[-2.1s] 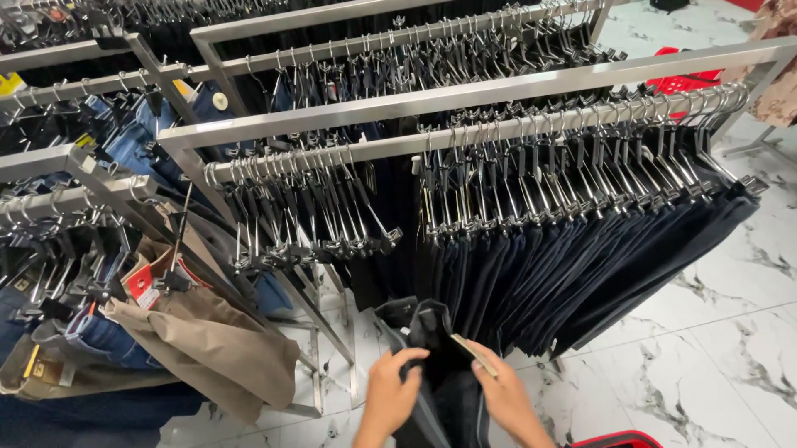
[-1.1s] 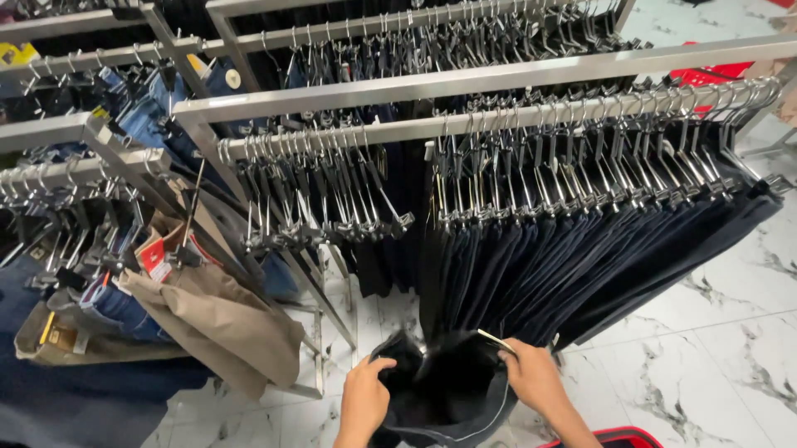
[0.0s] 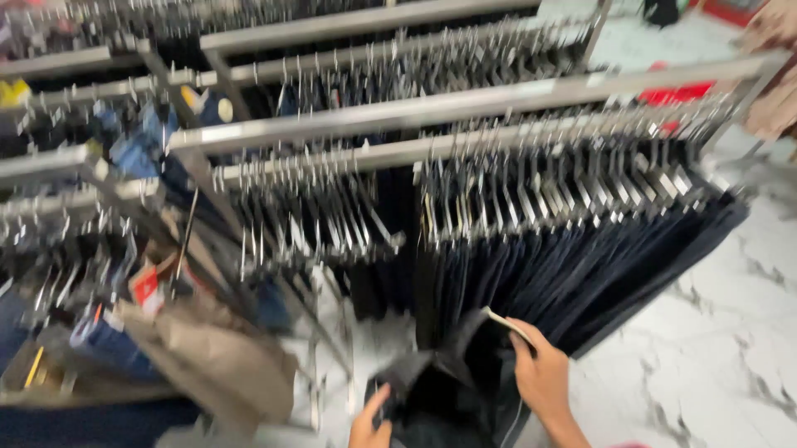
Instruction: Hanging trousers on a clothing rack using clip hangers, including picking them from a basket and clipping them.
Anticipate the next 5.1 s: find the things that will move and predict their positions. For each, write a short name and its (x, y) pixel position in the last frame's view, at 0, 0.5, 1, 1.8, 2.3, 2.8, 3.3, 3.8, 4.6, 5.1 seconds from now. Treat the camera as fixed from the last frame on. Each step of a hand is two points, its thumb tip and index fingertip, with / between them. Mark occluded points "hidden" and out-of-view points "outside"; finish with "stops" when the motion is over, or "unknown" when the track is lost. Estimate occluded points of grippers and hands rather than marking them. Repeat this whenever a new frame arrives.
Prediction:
black trousers: (448, 396) (453, 391) (456, 406) (442, 396) (432, 399) (424, 405) (431, 394) (442, 384) (430, 389) (443, 383)
left hand: (382, 425)/(390, 390) (380, 406)/(375, 389) (420, 418)/(410, 419) (392, 405)/(402, 389) (397, 376)/(399, 361) (382, 418)/(380, 400) (370, 421)/(389, 391) (398, 418)/(388, 367) (368, 409)/(382, 381) (400, 413)/(388, 385)
right hand: (515, 340)/(510, 324) (478, 339)/(469, 322) (465, 364)/(453, 348) (438, 349)/(428, 337) (492, 425)/(484, 411) (494, 408)/(470, 389) (487, 384)/(475, 363) (497, 357)/(492, 332) (489, 400)/(477, 378) (502, 370)/(499, 342)

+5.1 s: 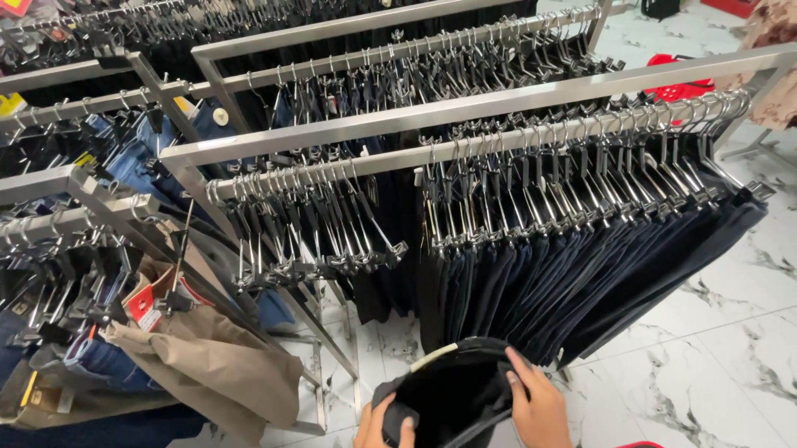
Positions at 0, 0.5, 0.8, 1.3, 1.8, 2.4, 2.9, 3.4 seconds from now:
black trousers: (451, 396) (436, 398) (448, 388) (437, 407) (439, 402) (439, 398) (447, 404) (417, 408)
left hand: (408, 427)/(395, 398) (385, 417)/(388, 396) (396, 416)/(398, 403) (395, 400)/(396, 393) (376, 418)/(376, 411) (394, 411)/(394, 381) (410, 400)/(407, 371) (367, 416)/(371, 390)
right hand: (511, 382)/(508, 353) (490, 403)/(483, 363) (503, 381)/(506, 354) (500, 424)/(486, 405) (502, 402)/(504, 376) (491, 403)/(470, 399) (498, 436)/(505, 405) (482, 406)/(465, 391)

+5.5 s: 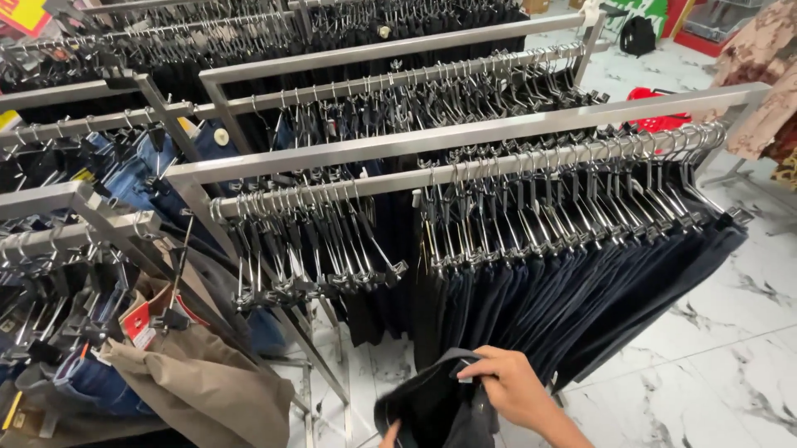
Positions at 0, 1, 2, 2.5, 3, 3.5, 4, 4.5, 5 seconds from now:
black trousers: (436, 404) (409, 399) (433, 367) (437, 369) (421, 375) (421, 427) (465, 428) (465, 403) (457, 408)
right hand: (491, 377)/(464, 372) (500, 417)/(471, 381) (494, 368)/(493, 357) (484, 369)/(476, 338) (457, 379)/(456, 367) (460, 429)/(444, 412) (492, 389)/(487, 384) (498, 371)/(494, 366) (483, 380)/(482, 372)

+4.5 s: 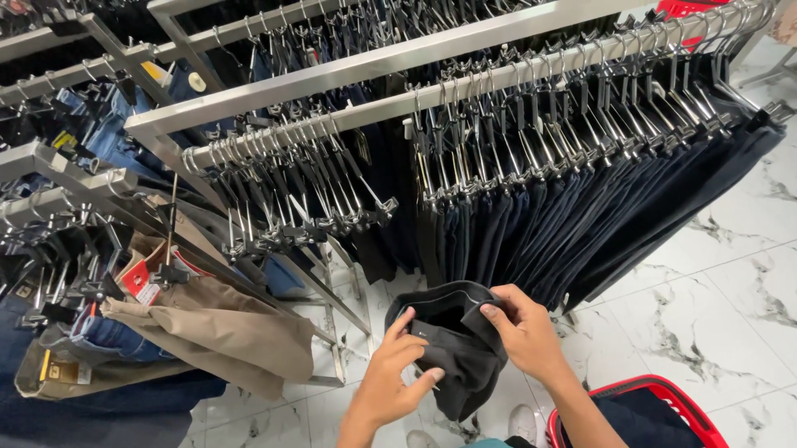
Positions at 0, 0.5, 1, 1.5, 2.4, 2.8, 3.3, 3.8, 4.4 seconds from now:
black trousers: (451, 342) (443, 348) (431, 360) (427, 353) (448, 341) (428, 327) (418, 341) (381, 369) (360, 406)
left hand: (433, 372)/(430, 367) (448, 375)/(443, 366) (447, 386)/(455, 379) (448, 372)/(451, 365) (340, 363)/(346, 343) (329, 348)/(335, 332) (319, 381)/(312, 369) (278, 387)/(268, 376) (265, 436)/(243, 424)
right hand: (485, 310)/(482, 305) (470, 319)/(470, 312) (465, 358)/(464, 350) (445, 395)/(442, 361) (555, 276)/(536, 277) (549, 230)/(541, 260) (524, 244)/(523, 281) (487, 267)/(478, 298) (479, 302)/(464, 336)

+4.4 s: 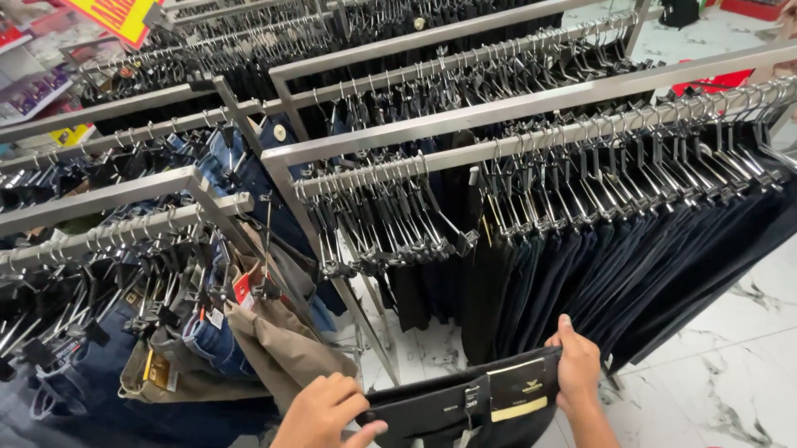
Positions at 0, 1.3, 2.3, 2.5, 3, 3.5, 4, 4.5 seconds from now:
black trousers: (463, 408) (472, 355) (535, 290) (526, 286) (474, 279) (448, 284) (428, 277) (434, 283)
left hand: (383, 425)/(362, 410) (382, 357)/(378, 336) (517, 279)/(519, 258) (510, 308)/(485, 267) (396, 276)/(400, 265) (367, 282)/(370, 270) (350, 254)/(345, 263) (356, 255)/(343, 261)
right hand: (568, 321)/(554, 353) (594, 285)/(568, 308) (532, 268)/(523, 254) (551, 261)/(545, 241) (545, 261)/(537, 245) (521, 271)/(518, 256) (498, 253)/(495, 243) (510, 252)/(501, 249)

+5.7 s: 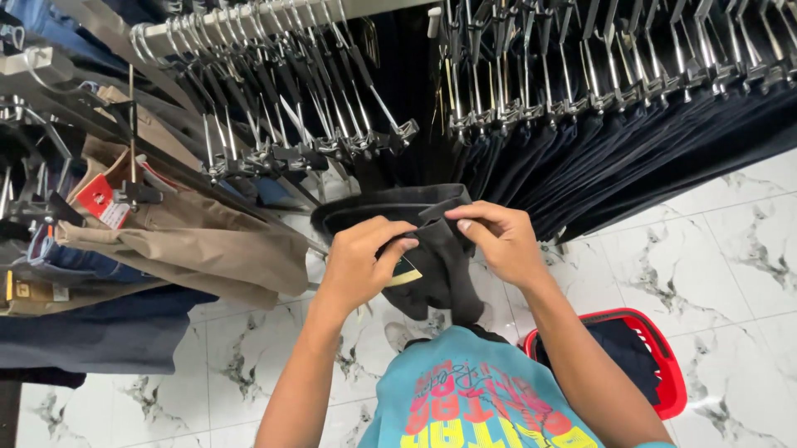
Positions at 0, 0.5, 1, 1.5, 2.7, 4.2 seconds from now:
black trousers: (417, 249) (397, 229) (406, 242) (417, 267) (437, 235) (348, 285)
left hand: (415, 241)/(414, 235) (403, 238)/(406, 242) (401, 245)/(405, 251) (409, 251)/(419, 238) (316, 268)/(307, 259) (248, 233)/(274, 244)
right hand: (461, 227)/(451, 222) (425, 231)/(431, 221) (430, 236)/(429, 197) (430, 237)/(428, 223) (519, 191)/(513, 178) (378, 305)/(420, 311)

